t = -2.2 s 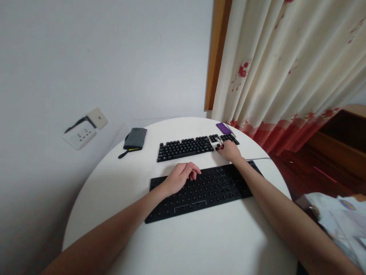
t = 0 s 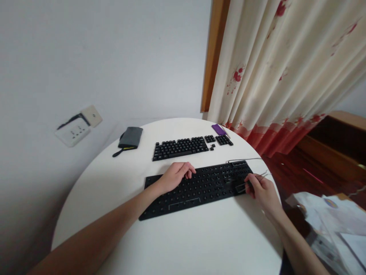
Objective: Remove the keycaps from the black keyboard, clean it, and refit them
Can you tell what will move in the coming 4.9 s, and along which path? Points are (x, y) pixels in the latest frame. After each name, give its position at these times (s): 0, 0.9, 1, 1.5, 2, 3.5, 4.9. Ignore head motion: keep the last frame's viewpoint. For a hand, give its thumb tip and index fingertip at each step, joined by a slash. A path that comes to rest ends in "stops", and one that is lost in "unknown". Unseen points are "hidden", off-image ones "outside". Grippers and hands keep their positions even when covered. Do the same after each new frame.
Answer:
wire keycap puller with black handle: (250, 184) (207, 159) (208, 158) (203, 163) (204, 164) (200, 164) (222, 149)
small black keycap: hidden (191, 164) (191, 163) (192, 165) (191, 166) (192, 163) (220, 152)
left hand: (191, 163)/(196, 173) (194, 169)/(195, 161) (193, 169)/(195, 159) (193, 169)/(194, 168) (193, 169)/(196, 167) (191, 165)/(192, 163) (194, 169)/(193, 171)
right hand: (248, 173)/(246, 181) (199, 155)/(199, 161) (199, 156)/(198, 161) (196, 163)/(193, 166) (196, 164)/(192, 167) (197, 166)/(193, 167) (221, 154)/(222, 153)

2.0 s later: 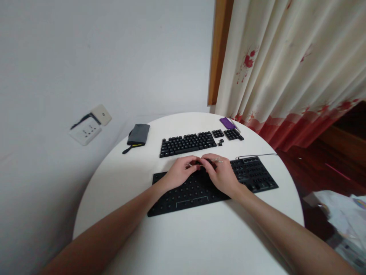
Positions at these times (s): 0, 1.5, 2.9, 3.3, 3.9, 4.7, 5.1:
wire keycap puller with black handle: (212, 162) (207, 161) (232, 145) (230, 142) (228, 141) (230, 142) (227, 142)
small black keycap: (198, 163) (199, 161) (229, 148) (224, 144) stops
left hand: (200, 167)/(203, 164) (198, 163)/(198, 160) (201, 166)/(200, 168) (202, 169)/(202, 171) stops
right hand: (203, 161)/(199, 164) (204, 163)/(200, 164) (230, 149)/(231, 148) (227, 146)/(229, 146) (226, 145)/(227, 145) (226, 147)/(229, 146) (221, 147)/(227, 146)

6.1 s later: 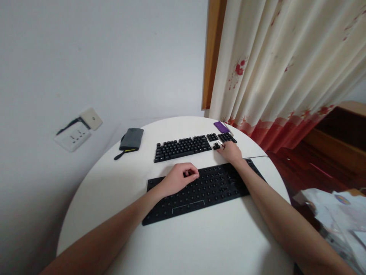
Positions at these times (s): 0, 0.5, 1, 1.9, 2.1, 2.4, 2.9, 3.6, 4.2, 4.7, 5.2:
wire keycap puller with black handle: (222, 145) (256, 141) (265, 179) (264, 182) (247, 168) (207, 154) (206, 174) (208, 165) (203, 170) (229, 137) (225, 144)
small black keycap: hidden hidden hidden hidden (232, 176) (196, 167) (190, 172) (193, 166) (195, 168) (226, 138) (223, 147)
left hand: (198, 176)/(199, 178) (198, 175)/(199, 178) (198, 175)/(198, 177) (199, 175)/(199, 177) (199, 172)/(200, 170) (197, 173)/(199, 164) (199, 176)/(198, 175) (196, 170)/(199, 165) (197, 172)/(194, 166) (193, 163)/(195, 170) (193, 164)/(196, 170)
right hand: (218, 150)/(222, 149) (261, 130)/(245, 134) (258, 170)/(257, 181) (258, 168)/(257, 179) (241, 157)/(239, 168) (200, 152)/(201, 163) (196, 174)/(195, 178) (205, 160)/(203, 170) (199, 172)/(195, 170) (225, 143)/(225, 141) (225, 149)/(225, 147)

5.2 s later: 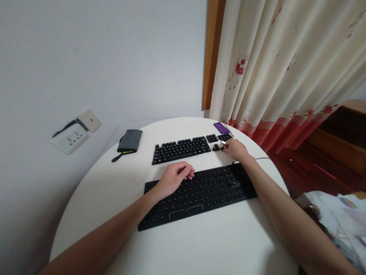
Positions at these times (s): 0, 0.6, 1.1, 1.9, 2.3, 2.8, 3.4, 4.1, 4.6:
wire keycap puller with black handle: (225, 145) (226, 145) (225, 145) (263, 143) (285, 180) (277, 183) (266, 183) (266, 185) (267, 186)
right hand: (225, 150)/(225, 148) (224, 149)/(225, 149) (224, 149)/(224, 148) (270, 130)/(253, 138) (287, 167)/(280, 181) (277, 172)/(270, 182) (261, 177)/(259, 187) (262, 175)/(260, 187) (265, 175)/(262, 187)

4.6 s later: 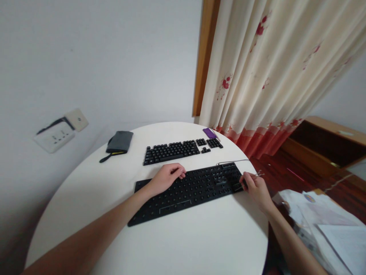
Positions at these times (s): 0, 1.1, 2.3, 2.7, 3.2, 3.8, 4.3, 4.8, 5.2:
wire keycap puller with black handle: (245, 182) (250, 182) (193, 171) (191, 174) (199, 168) (194, 170) (223, 147) stops
wide black keycap: hidden (240, 185) (181, 174) (179, 175) (182, 172) (188, 171) (217, 150) stops
right hand: (244, 172)/(241, 183) (248, 172)/(245, 183) (188, 171)/(189, 173) (189, 173)/(188, 175) (197, 165)/(197, 169) (191, 173)/(191, 171) (219, 151)/(220, 149) (218, 152)/(220, 150) (217, 153)/(221, 153)

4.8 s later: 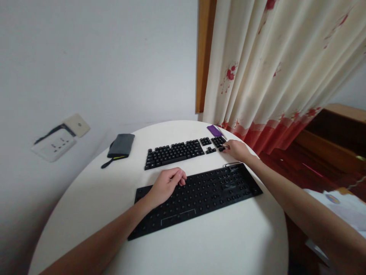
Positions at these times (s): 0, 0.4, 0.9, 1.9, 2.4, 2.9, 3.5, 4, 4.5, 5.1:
wire keycap puller with black handle: (227, 146) (227, 145) (226, 144) (267, 150) (269, 184) (262, 183) (270, 183) (197, 160) (196, 177) (205, 165)
left hand: (183, 172)/(186, 181) (184, 172)/(186, 182) (184, 172)/(187, 182) (185, 172)/(187, 181) (185, 173)/(187, 182) (186, 174)/(188, 183) (186, 174)/(188, 182) (185, 174)/(189, 167) (188, 179)/(189, 181) (187, 175)/(188, 172)
right hand: (224, 151)/(227, 149) (224, 152)/(228, 152) (223, 150)/(226, 149) (271, 139)/(258, 150) (265, 173)/(264, 183) (253, 179)/(256, 187) (266, 169)/(264, 181) (192, 156)/(193, 169) (187, 174)/(189, 183) (201, 162)/(199, 169)

